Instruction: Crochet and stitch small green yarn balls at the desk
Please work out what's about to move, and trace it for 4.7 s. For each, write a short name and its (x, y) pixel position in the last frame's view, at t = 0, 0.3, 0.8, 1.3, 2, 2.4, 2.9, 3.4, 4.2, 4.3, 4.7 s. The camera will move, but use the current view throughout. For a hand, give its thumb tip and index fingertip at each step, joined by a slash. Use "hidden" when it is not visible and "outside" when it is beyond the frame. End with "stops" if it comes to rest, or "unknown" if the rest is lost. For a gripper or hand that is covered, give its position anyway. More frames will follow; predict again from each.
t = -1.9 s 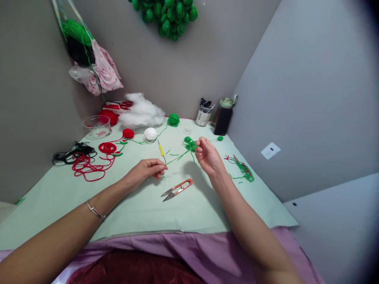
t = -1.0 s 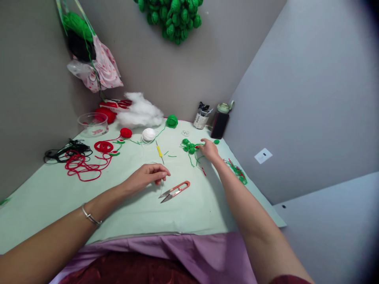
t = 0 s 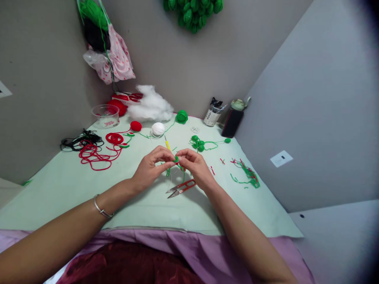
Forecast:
small green and red crochet piece with yarn tail: (176, 159) (176, 159) (175, 160) (174, 164) (177, 167) (175, 166) (175, 163) (176, 161) (178, 161) (178, 160) (172, 164)
left hand: (175, 163)/(174, 161) (175, 163)/(174, 162) (172, 165)/(175, 160) (175, 168)/(177, 160) (176, 170)/(176, 169) (176, 164)/(171, 164) (178, 162)/(176, 165) (180, 168)/(176, 170) (181, 172)/(174, 173) (180, 168)/(177, 165) (179, 167)/(173, 163)
right hand: (178, 157)/(177, 157) (174, 162)/(175, 159) (176, 162)/(175, 161) (176, 163)/(177, 164) (176, 169)/(178, 168) (177, 165)/(175, 166) (177, 163)/(177, 165) (177, 160)/(180, 163) (182, 158)/(182, 161) (181, 159)/(182, 161) (174, 166)/(174, 168)

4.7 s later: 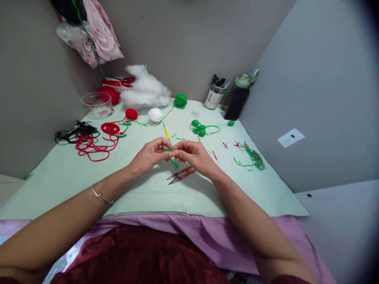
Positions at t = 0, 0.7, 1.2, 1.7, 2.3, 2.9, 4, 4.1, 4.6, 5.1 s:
small green and red crochet piece with yarn tail: (171, 151) (170, 147) (171, 149) (173, 152) (173, 151) (170, 152) (164, 140) (164, 140) (161, 136) (169, 143)
left hand: (177, 153)/(172, 150) (173, 150)/(175, 147) (175, 151)/(177, 151) (175, 154)/(178, 154) (176, 153)/(176, 153) (175, 153)/(171, 156) (168, 142)/(165, 141) (169, 142)/(166, 141) (165, 139)/(164, 137) (171, 146)/(170, 144)
right hand: (172, 152)/(173, 154) (185, 143)/(180, 145) (185, 144)/(178, 146) (182, 147)/(178, 149) (181, 147)/(176, 145) (178, 151)/(172, 152) (196, 163)/(197, 167) (198, 166)/(198, 169) (201, 156)/(198, 161) (176, 146)/(172, 143)

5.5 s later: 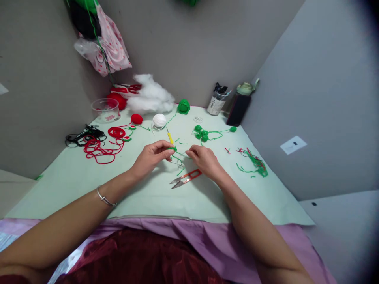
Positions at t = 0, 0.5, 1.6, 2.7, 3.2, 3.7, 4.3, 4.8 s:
right hand: (187, 150)/(190, 157) (181, 152)/(180, 153) (178, 155)/(179, 157) (184, 154)/(180, 159) (185, 153)/(182, 155) (185, 158)/(180, 159) (188, 152)/(185, 154) (188, 152)/(185, 155)

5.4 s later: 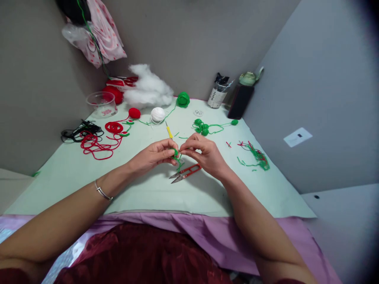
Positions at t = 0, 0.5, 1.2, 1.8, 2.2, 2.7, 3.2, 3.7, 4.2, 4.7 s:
left hand: (177, 152)/(177, 153) (178, 152)/(177, 151) (178, 153)/(173, 152) (179, 156)/(174, 153) (179, 153)/(177, 151) (178, 153)/(178, 151) (179, 156)/(179, 154) (179, 155)/(179, 155) (178, 153)/(177, 154) (180, 159)/(174, 158)
right hand: (182, 151)/(179, 151) (182, 148)/(181, 150) (181, 147)/(179, 151) (228, 115)/(223, 120) (189, 145)/(183, 148) (191, 144)/(184, 148) (188, 147)/(182, 150) (184, 150)/(179, 152) (179, 153)/(171, 151) (194, 135)/(191, 141)

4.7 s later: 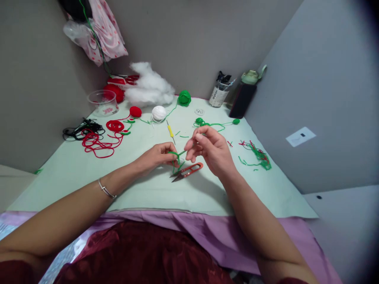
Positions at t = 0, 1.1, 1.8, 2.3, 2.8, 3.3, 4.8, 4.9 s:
left hand: (180, 158)/(175, 157) (179, 151)/(178, 149) (180, 154)/(180, 152) (180, 157)/(180, 156) (180, 160)/(182, 158) (179, 158)/(181, 157) (181, 158)/(178, 156) (181, 159)/(177, 157)
right hand: (194, 134)/(192, 139) (190, 142)/(185, 145) (190, 143)/(185, 147) (189, 147)/(186, 152) (186, 152)/(181, 154) (185, 151)/(181, 153) (184, 147)/(183, 148) (192, 138)/(191, 142)

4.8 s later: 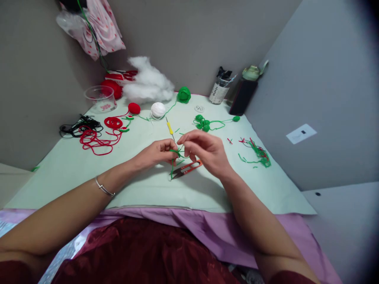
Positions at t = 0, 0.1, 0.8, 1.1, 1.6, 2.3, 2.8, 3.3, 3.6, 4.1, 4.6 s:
small green and red crochet piece with yarn tail: (176, 151) (176, 153) (177, 148) (177, 149) (177, 151) (177, 148) (154, 118) stops
left hand: (181, 156)/(178, 153) (182, 157)/(177, 154) (179, 152)/(179, 148) (179, 153)/(179, 149) (179, 154)/(180, 151) (178, 151)/(179, 150) (152, 120)/(152, 116) (153, 120)/(154, 118) stops
right hand: (185, 144)/(183, 145) (193, 135)/(192, 139) (189, 141)/(185, 144) (190, 141)/(184, 145) (189, 142)/(183, 146) (180, 146)/(179, 146) (181, 163)/(180, 167) (175, 151)/(172, 153) (180, 142)/(180, 143) (236, 142)/(235, 141) (187, 134)/(176, 128)

